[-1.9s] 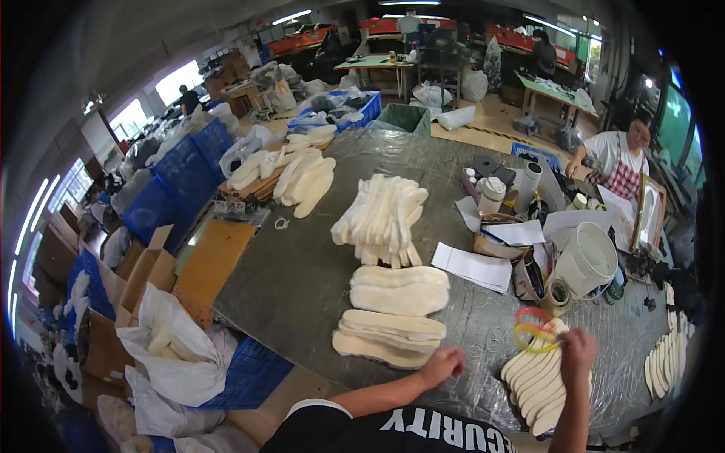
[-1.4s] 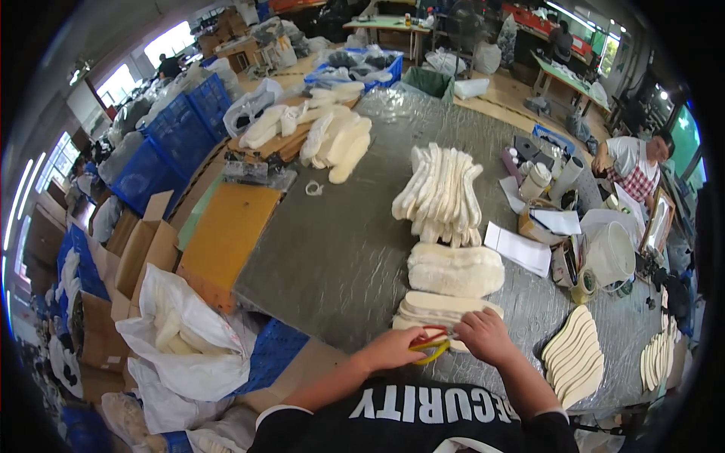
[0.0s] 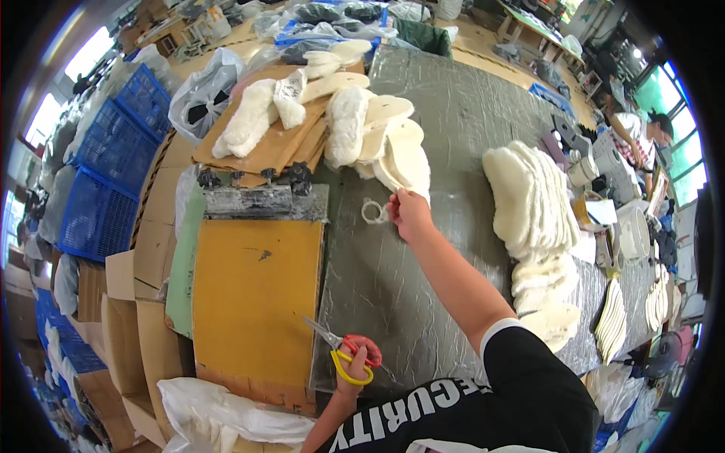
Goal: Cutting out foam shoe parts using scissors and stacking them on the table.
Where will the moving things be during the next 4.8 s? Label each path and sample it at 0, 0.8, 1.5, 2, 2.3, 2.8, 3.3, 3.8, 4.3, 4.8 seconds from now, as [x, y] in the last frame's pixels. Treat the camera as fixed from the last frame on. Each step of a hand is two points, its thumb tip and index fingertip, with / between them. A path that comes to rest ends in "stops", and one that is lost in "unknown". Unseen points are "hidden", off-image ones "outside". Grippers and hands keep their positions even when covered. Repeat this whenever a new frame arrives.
scissors with red and yellow handles: [343, 349] [296, 344] [354, 414] [376, 422] [385, 419] [391, 417] [393, 414] [387, 416] [392, 413] [390, 418]
cream fleece-lined insole: [393, 170] [362, 312] [411, 379] [421, 392] [429, 396] [435, 392] [439, 392] [437, 386] [437, 394] [431, 391]
left hand: [363, 348]/[366, 345] [325, 345]/[312, 345] [365, 424]/[342, 412] [387, 433]/[365, 421] [397, 433]/[374, 423] [402, 434]/[383, 425] [401, 431]/[382, 419] [404, 431]/[391, 414] [404, 428]/[379, 412] [404, 429]/[387, 415]
right hand: [398, 190]/[393, 195] [392, 303]/[396, 273] [399, 377]/[385, 372] [412, 397]/[400, 393] [419, 403]/[407, 400] [423, 399]/[412, 397] [427, 399]/[416, 400] [425, 389]/[411, 388] [424, 400]/[411, 402] [424, 394]/[409, 392]

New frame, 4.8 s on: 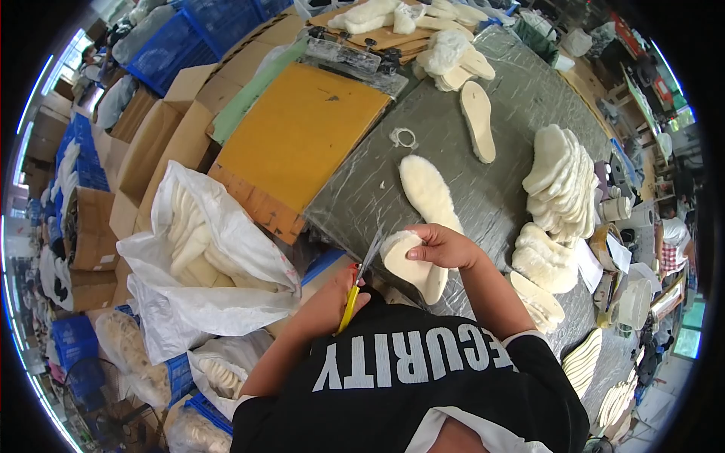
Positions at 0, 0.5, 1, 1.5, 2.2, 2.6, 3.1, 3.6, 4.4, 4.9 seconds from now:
scissors with red and yellow handles: [358, 281] [364, 278] [365, 282] [345, 260] [384, 237] [373, 230] [361, 227] [353, 229] [379, 219] [385, 172]
cream fleece-lined insole: [413, 263] [415, 261] [415, 262] [422, 255] [589, 299] [564, 299] [552, 292] [551, 300] [541, 296] [541, 296]
cream fleece-lined insole: [429, 197] [429, 197] [429, 197] [429, 197] [429, 197] [429, 197] [429, 197] [429, 197] [412, 209] [418, 196]
left hand: [366, 298]/[357, 279] [366, 297]/[352, 269] [366, 301]/[356, 281] [365, 272]/[365, 265] [397, 246]/[398, 248] [386, 238]/[385, 243] [377, 233]/[374, 240] [367, 236]/[365, 240] [404, 233]/[401, 215] [421, 188]/[414, 168]
right hand: [406, 260]/[392, 253] [407, 254]/[395, 246] [407, 257]/[395, 250] [413, 246]/[401, 235] [579, 317]/[595, 309] [530, 284]/[528, 281] [516, 288]/[517, 285] [499, 284]/[514, 267] [430, 223]/[432, 217] [436, 229]/[436, 204]

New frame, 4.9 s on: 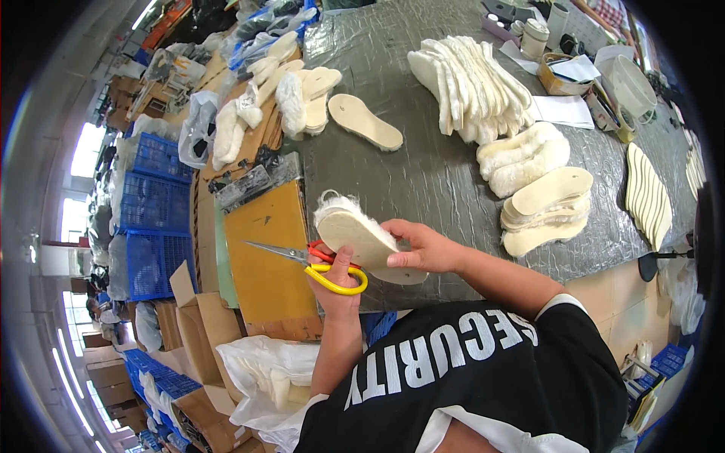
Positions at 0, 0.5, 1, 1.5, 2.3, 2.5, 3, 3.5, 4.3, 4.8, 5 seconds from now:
scissors with red and yellow handles: [315, 263] [351, 273] [386, 274] [363, 273] [392, 280] [392, 281] [396, 283] [393, 283] [387, 291] [388, 300] [389, 307]
cream fleece-lined insole: [365, 239] [409, 234] [407, 236] [415, 240] [408, 238] [407, 240] [408, 241] [405, 245] [404, 256] [409, 266] [413, 270]
left hand: [347, 247]/[332, 236] [367, 276]/[351, 268] [399, 284]/[386, 274] [381, 273]/[372, 267] [400, 291]/[387, 275] [400, 291]/[388, 278] [402, 291]/[393, 283] [401, 292]/[390, 282] [392, 300]/[384, 295] [392, 308]/[383, 300] [396, 316]/[387, 313]
right hand: [384, 263]/[375, 238] [403, 216]/[388, 203] [406, 226]/[391, 211] [416, 191]/[397, 192] [409, 220]/[397, 216] [409, 223]/[397, 219] [406, 229]/[396, 225] [402, 240]/[394, 237] [397, 256]/[393, 251] [400, 270]/[398, 261] [407, 273]/[404, 261]

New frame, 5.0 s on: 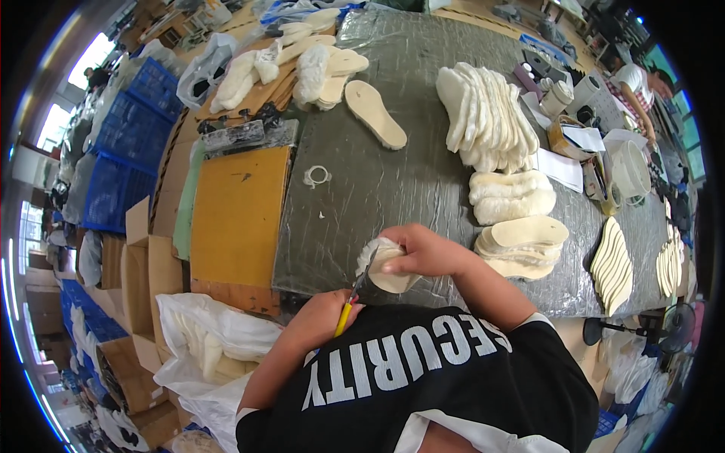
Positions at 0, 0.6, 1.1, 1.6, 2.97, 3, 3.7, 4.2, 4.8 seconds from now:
scissors with red and yellow handles: [351, 297] [342, 299] [336, 307] [352, 289] [349, 298] [349, 298] [342, 314] [353, 303] [353, 310]
cream fleece-lined insole: [387, 265] [390, 274] [407, 258] [396, 269] [400, 282] [400, 282] [409, 276] [406, 287] [405, 294]
small white fleece scrap: hidden hidden hidden hidden hidden hidden [369, 257] [364, 272] [366, 280]
left hand: [357, 308]/[346, 303] [351, 312]/[341, 296] [349, 329]/[339, 326] [359, 300]/[347, 287] [345, 309]/[338, 302] [344, 311]/[338, 304] [348, 331]/[343, 320] [356, 316]/[346, 303] [351, 325]/[345, 318]
right hand: [382, 267]/[380, 255] [382, 272]/[382, 265] [395, 250]/[390, 248] [385, 266]/[381, 264] [385, 281]/[386, 275] [385, 281]/[386, 275] [393, 270]/[395, 270] [388, 285]/[392, 281] [390, 293]/[388, 288]

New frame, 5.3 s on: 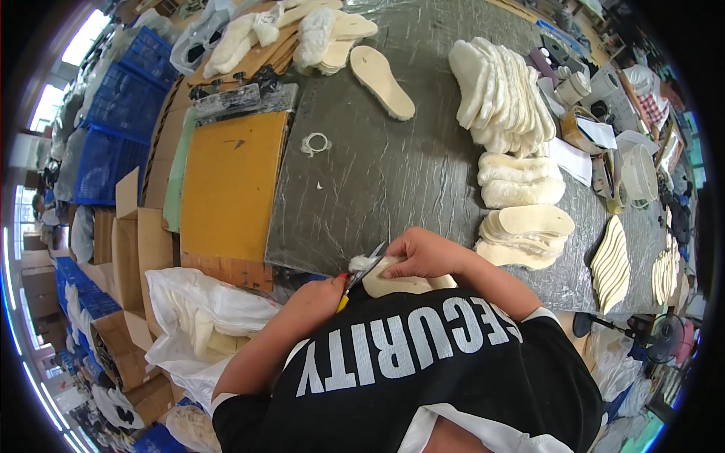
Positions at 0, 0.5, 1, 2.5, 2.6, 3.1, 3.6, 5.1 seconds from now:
scissors with red and yellow handles: [350, 285] [323, 249] [332, 200] [330, 247] [306, 251] [305, 219] [316, 189] [345, 265]
cream fleece-lined insole: [406, 280] [400, 254] [399, 236] [529, 192] stops
cream fleece-lined insole: [382, 83] [382, 83] [382, 83] [382, 83] [382, 83] [375, 95] [367, 157] [387, 237]
small white fleece scrap: [360, 264] [306, 188] [325, 155] [354, 227] [326, 222] [303, 197] [303, 149] [364, 219]
left hand: [339, 294]/[336, 288] [337, 253]/[339, 261] [366, 220]/[358, 212] [335, 267]/[337, 258] [315, 265]/[319, 260] [320, 218]/[323, 218] [341, 200]/[330, 192] [346, 274]/[334, 257]
right hand: [385, 279]/[387, 272] [395, 257]/[390, 249] [412, 255]/[409, 234] [375, 201]/[377, 202] [386, 188]/[386, 177] [378, 132]/[385, 133] [375, 201]/[384, 187] [385, 235]/[377, 231]

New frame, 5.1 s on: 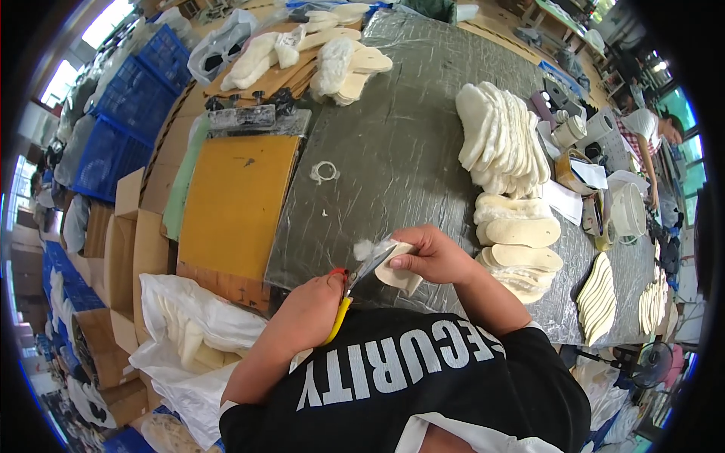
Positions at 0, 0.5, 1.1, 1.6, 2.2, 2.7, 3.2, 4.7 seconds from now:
scissors with red and yellow handles: [348, 291] [345, 292] [345, 294] [327, 284] [329, 291] [331, 301] [335, 306] [341, 308]
cream fleece-lined insole: [397, 267] [394, 276] [391, 281] [388, 279] [397, 273] [401, 278] [401, 283] [399, 285]
small white fleece scrap: [366, 249] [384, 241] [390, 217] stops
left hand: [348, 300]/[338, 283] [343, 300]/[335, 285] [341, 302]/[333, 288] [343, 302]/[337, 287] [335, 302]/[323, 280] [332, 316]/[320, 293] [336, 319]/[326, 298] [341, 322]/[332, 300]
right hand: [390, 266]/[382, 262] [385, 279]/[377, 267] [381, 285]/[381, 271] [380, 287]/[381, 276] [382, 278]/[382, 268] [385, 287]/[382, 274] [383, 292]/[381, 279] [383, 295]/[386, 281]

